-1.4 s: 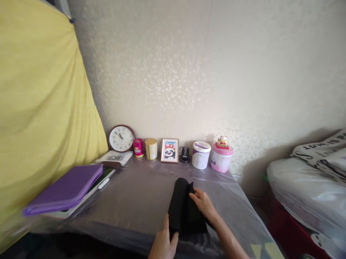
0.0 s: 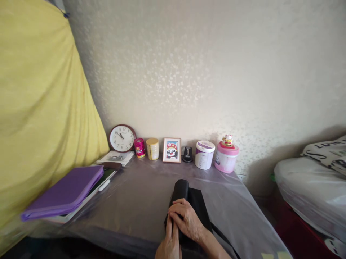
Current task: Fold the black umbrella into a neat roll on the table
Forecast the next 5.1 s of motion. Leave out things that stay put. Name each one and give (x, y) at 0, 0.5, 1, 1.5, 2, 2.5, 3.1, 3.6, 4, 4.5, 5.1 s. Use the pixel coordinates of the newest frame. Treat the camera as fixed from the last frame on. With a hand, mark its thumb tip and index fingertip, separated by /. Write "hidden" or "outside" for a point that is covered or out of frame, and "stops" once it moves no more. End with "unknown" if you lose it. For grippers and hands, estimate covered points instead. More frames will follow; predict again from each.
right hand: (173, 211)/(167, 214) (174, 186)/(172, 191) (206, 192)/(203, 199) (204, 202)/(202, 204) (189, 195)/(188, 191) (176, 197)/(175, 192) (172, 197)/(170, 206) (171, 208)/(165, 209) (172, 191)/(169, 196) (201, 186)/(198, 189) (191, 198)/(191, 195)

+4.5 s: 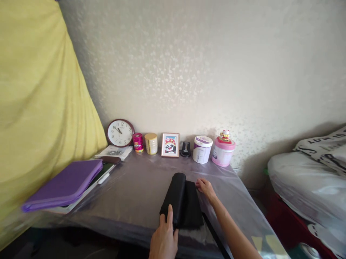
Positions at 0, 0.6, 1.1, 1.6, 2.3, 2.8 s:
right hand: (199, 179)/(195, 181) (189, 189)/(189, 186) (177, 187)/(177, 180) (171, 192)/(168, 187) (175, 197)/(170, 195) (179, 174)/(176, 171)

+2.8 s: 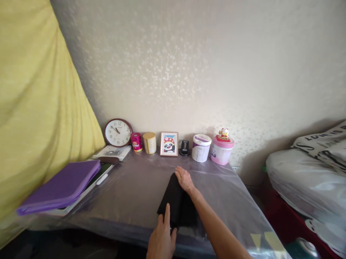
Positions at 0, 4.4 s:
black folding umbrella: (176, 201) (184, 216)
left hand: (170, 228)/(167, 205) (181, 238)/(164, 211)
right hand: (178, 174)/(175, 171) (184, 197)/(190, 191)

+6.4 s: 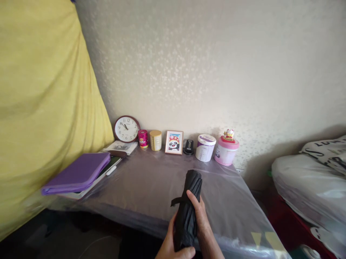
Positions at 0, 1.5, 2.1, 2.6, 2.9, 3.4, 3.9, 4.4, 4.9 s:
black folding umbrella: (188, 210) (182, 196) (179, 195) (180, 196) (179, 197) (177, 199) (178, 199) (178, 198) (172, 194)
left hand: (195, 250)/(183, 213) (178, 216)/(175, 193) (173, 213)/(177, 194) (174, 215)/(178, 197) (173, 216)/(172, 197) (168, 224)/(168, 197) (165, 226)/(170, 200) (165, 223)/(166, 197) (152, 215)/(154, 192)
right hand: (189, 192)/(188, 192) (183, 187)/(188, 184) (184, 192)/(182, 191) (182, 193)/(180, 194) (178, 192)/(177, 190) (182, 189)/(174, 184) (190, 196)/(187, 197) (206, 195)/(203, 193) (206, 197)/(202, 195)

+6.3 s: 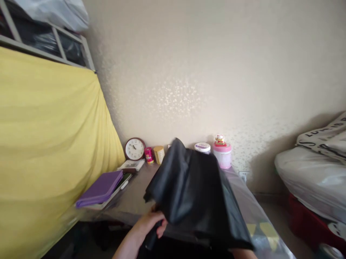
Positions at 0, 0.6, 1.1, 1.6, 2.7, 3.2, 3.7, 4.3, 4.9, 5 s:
black folding umbrella: (189, 193) (191, 189) (189, 192) (191, 196) (192, 197) (193, 198) (191, 199) (190, 202) stops
left hand: (169, 213)/(165, 222) (181, 212)/(178, 217) (183, 211)/(180, 200) (178, 214)/(178, 201) (173, 218)/(178, 201) (174, 217)/(178, 201) (174, 217)/(178, 201) (172, 222)/(179, 207) (173, 221)/(181, 200) (172, 221)/(181, 201)

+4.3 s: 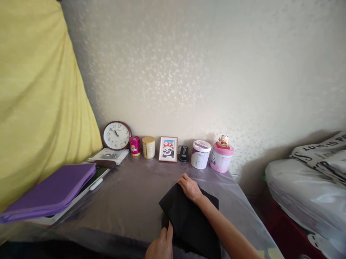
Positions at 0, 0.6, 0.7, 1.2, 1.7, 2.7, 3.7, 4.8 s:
left hand: (163, 247)/(172, 222) (165, 248)/(177, 215) (164, 246)/(177, 215) (163, 246)/(176, 216) (163, 249)/(172, 215) (168, 247)/(169, 217) (177, 244)/(181, 214) (170, 237)/(176, 211)
right hand: (180, 181)/(178, 183) (179, 184)/(176, 185) (179, 188)/(176, 188) (184, 194)/(180, 190) (203, 176)/(200, 179) (189, 187)/(188, 183) (175, 195)/(171, 195) (195, 175)/(192, 176)

